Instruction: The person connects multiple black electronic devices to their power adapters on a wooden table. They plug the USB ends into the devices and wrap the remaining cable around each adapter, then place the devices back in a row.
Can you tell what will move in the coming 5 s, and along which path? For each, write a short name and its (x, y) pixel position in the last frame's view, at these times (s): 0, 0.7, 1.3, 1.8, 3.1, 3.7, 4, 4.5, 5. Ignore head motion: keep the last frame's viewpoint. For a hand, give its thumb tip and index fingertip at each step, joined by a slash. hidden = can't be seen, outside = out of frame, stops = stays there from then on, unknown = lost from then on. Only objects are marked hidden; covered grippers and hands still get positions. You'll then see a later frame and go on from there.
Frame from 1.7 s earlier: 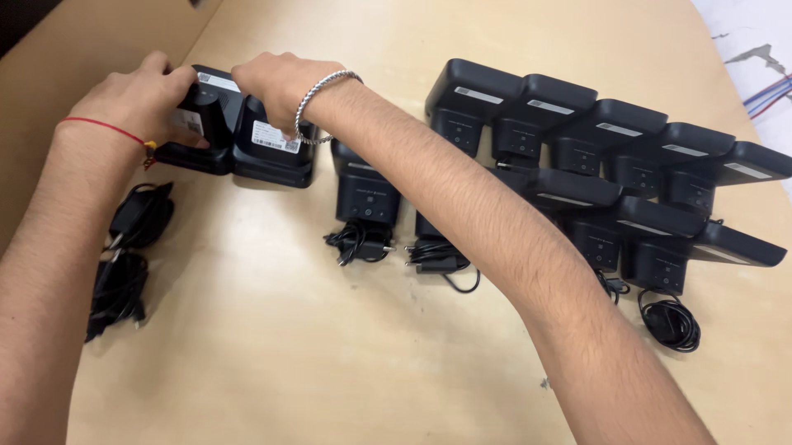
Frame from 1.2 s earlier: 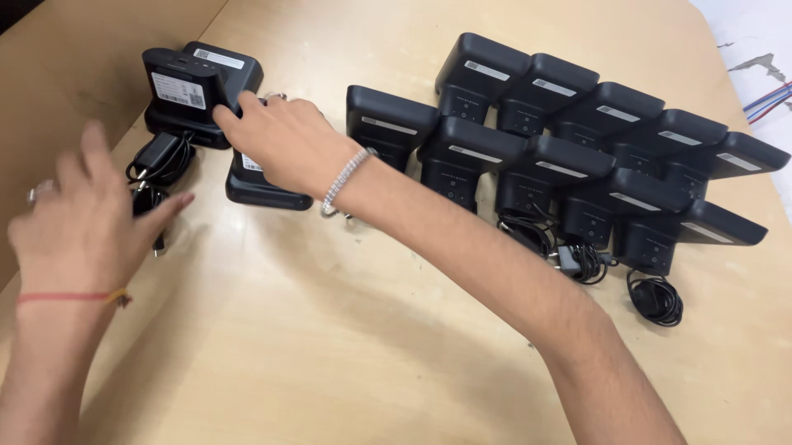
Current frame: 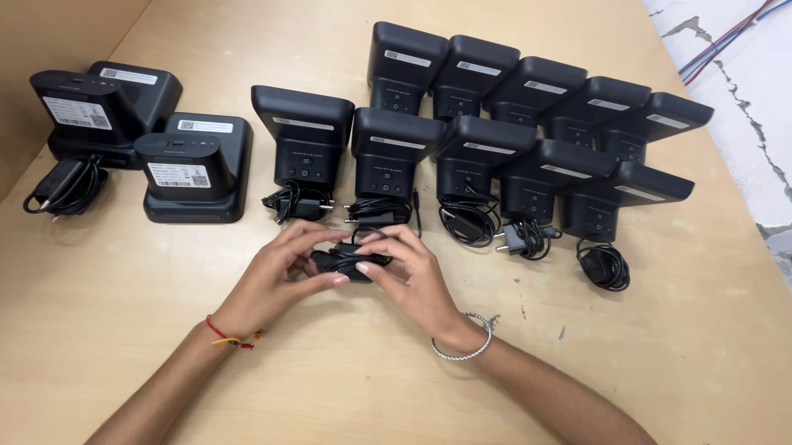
black power adapter with cable: (346, 261) (352, 255) (351, 257) (351, 260) (350, 291) (337, 295) (267, 224) (193, 216) (343, 292)
left hand: (343, 282)/(349, 238) (347, 280)/(335, 255) (336, 288)/(330, 258) (335, 280)/(330, 261) (332, 290)/(343, 272) (343, 321)/(324, 274) (275, 227)/(271, 203) (148, 179)/(185, 171) (357, 297)/(353, 267)
right hand: (361, 268)/(359, 251) (370, 278)/(361, 259) (370, 273)/(368, 256) (371, 272)/(365, 261) (368, 275)/(364, 255) (376, 264)/(370, 247) (380, 263)/(371, 252) (408, 270)/(416, 293) (343, 340)/(341, 292)

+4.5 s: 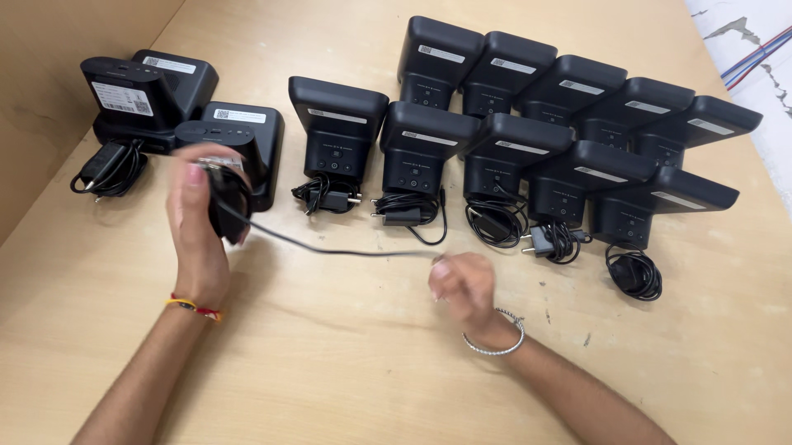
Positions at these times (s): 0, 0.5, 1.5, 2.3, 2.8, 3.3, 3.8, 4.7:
black power adapter with cable: (228, 205) (368, 286) (353, 270) (379, 294) (373, 296) (308, 210) (356, 259) (253, 173)
left hand: (195, 166)/(228, 160) (386, 292)/(382, 262) (339, 249)/(363, 221) (370, 271)/(385, 274) (368, 287)/(372, 280) (296, 205)/(295, 193) (356, 265)/(354, 248) (227, 168)/(252, 171)
right hand: (437, 268)/(443, 291) (369, 333)/(371, 285) (380, 320)/(384, 252) (383, 302)/(398, 284) (376, 316)/(387, 290) (402, 262)/(403, 232) (393, 270)/(393, 248) (468, 221)/(453, 218)

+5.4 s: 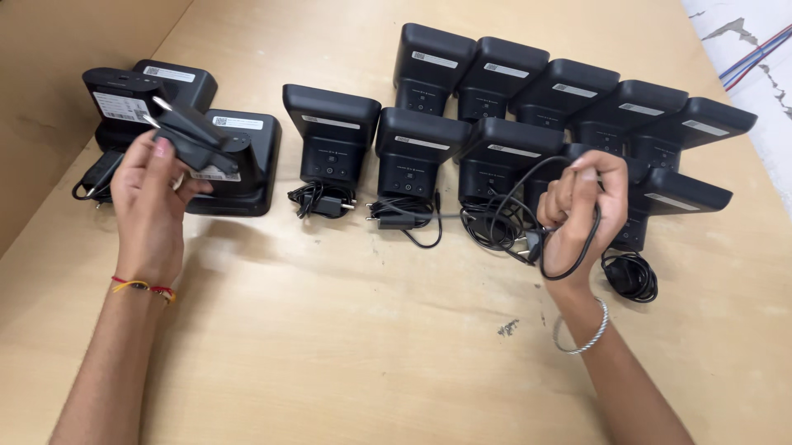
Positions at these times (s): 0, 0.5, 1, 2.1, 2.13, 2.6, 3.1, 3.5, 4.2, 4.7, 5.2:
black power adapter with cable: (191, 136) (169, 170) (221, 209) outside outside outside outside outside outside outside outside
left hand: (157, 139)/(182, 133) (146, 145)/(171, 163) (220, 189)/(220, 182) outside outside outside outside outside (448, 348)/(425, 251) (225, 389)/(244, 384) (257, 297)/(226, 201)
right hand: (584, 163)/(571, 164) (656, 161)/(634, 169) (694, 162)/(678, 150) (483, 315)/(442, 283) (483, 315)/(443, 284) (479, 319)/(444, 289) (481, 305)/(440, 278) (462, 300)/(433, 273) (448, 258)/(423, 248) (416, 286)/(416, 271) (377, 288)/(377, 269)

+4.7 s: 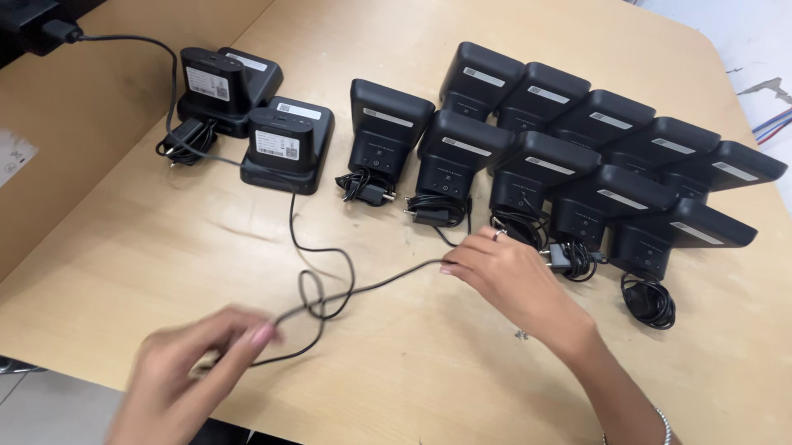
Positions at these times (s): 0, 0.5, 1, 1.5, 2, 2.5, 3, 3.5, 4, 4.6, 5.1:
black speaker device with stand: (287, 145) (287, 145) (285, 145) (282, 189) (294, 180) (305, 191) (305, 190) (321, 186) (298, 166) (292, 163) (294, 171)
black power adapter with cable: (41, 32) (44, 22) (322, 297) (326, 295) (325, 295) (313, 297) (314, 294) (302, 293) (54, 21) stops
left hand: (271, 339)/(285, 340) (315, 258)/(299, 172) (316, 166)/(259, 120) (322, 215)/(276, 175) (320, 223)/(333, 195) (332, 237)/(349, 213) (338, 234)/(349, 212) (337, 251)/(359, 208) (328, 232)/(313, 188) (322, 230)/(304, 183) (105, 133)/(114, 107)
right hand: (449, 276)/(450, 263) (410, 275)/(411, 259) (411, 262)/(406, 259) (368, 242)/(374, 231) (362, 250)/(372, 238) (355, 253)/(366, 247) (356, 251)/(362, 245) (349, 274)/(346, 270) (327, 309)/(308, 291) (329, 227)/(346, 168) (318, 231)/(320, 198)

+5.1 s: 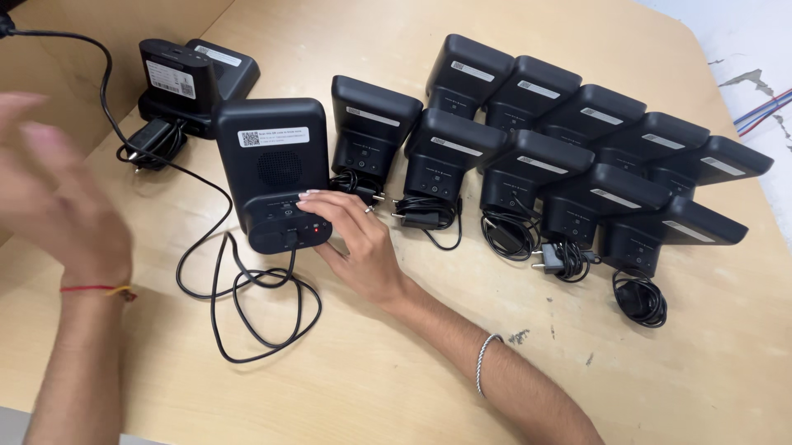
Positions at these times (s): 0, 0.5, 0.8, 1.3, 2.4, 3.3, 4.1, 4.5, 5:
black speaker device with stand: (277, 177) (272, 180) (272, 176) (262, 183) (526, 310) (526, 297) (557, 313) (557, 312) (712, 420)
black power adapter with cable: (4, 25) (98, 72) (101, 68) (84, 102) (416, 398) (377, 348) (450, 384) (459, 384) (499, 357)
left hand: (66, 146)/(76, 117) outside (25, 34)/(24, 24) (24, 72)/(117, 82) (488, 362)/(463, 367) (485, 348)/(461, 349) (496, 350)/(481, 365) (490, 351)/(478, 369) (518, 360)/(500, 362)
right hand: (303, 240)/(303, 207) (300, 243)/(299, 210) (301, 240)/(300, 207) (297, 246)/(288, 209) (510, 349)/(500, 330) (508, 344)/(501, 324) (538, 326)/(546, 319) (539, 328)/(545, 320) (686, 428)/(722, 410)

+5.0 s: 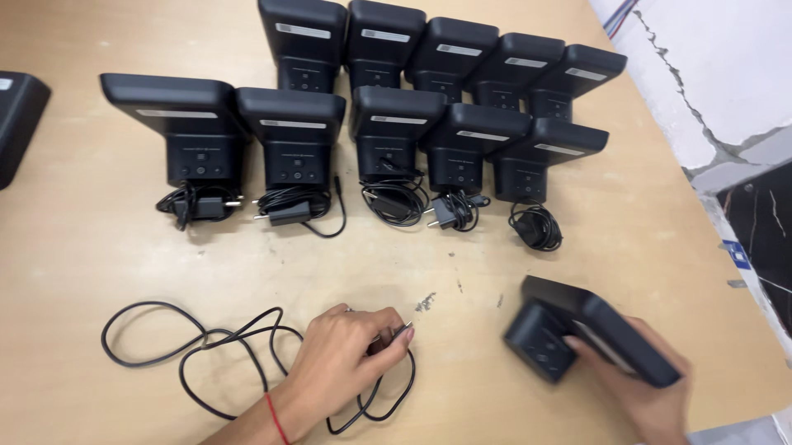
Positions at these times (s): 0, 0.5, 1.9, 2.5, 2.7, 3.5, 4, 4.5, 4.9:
black speaker device with stand: (582, 334) (647, 249) (608, 167) stops
black power adapter with cable: (377, 346) (472, 326) (444, 346) (427, 335) (412, 310) (367, 274) (306, 218) (401, 339) (365, 271)
left hand: (407, 336)/(395, 342) (498, 318)/(477, 322) (474, 327)/(465, 288) (390, 334)/(384, 321) (403, 342)/(382, 300) (374, 293)/(354, 261) (317, 240)/(295, 188) (390, 356)/(412, 305) (368, 287)/(350, 270)
right hand: (574, 340)/(599, 314) (650, 255)/(676, 243) (574, 267)/(588, 242) (435, 357)/(407, 316) (428, 335)/(406, 308) (397, 340)/(381, 316) (410, 351)/(398, 351) (457, 285)/(451, 284) (404, 321)/(393, 295)

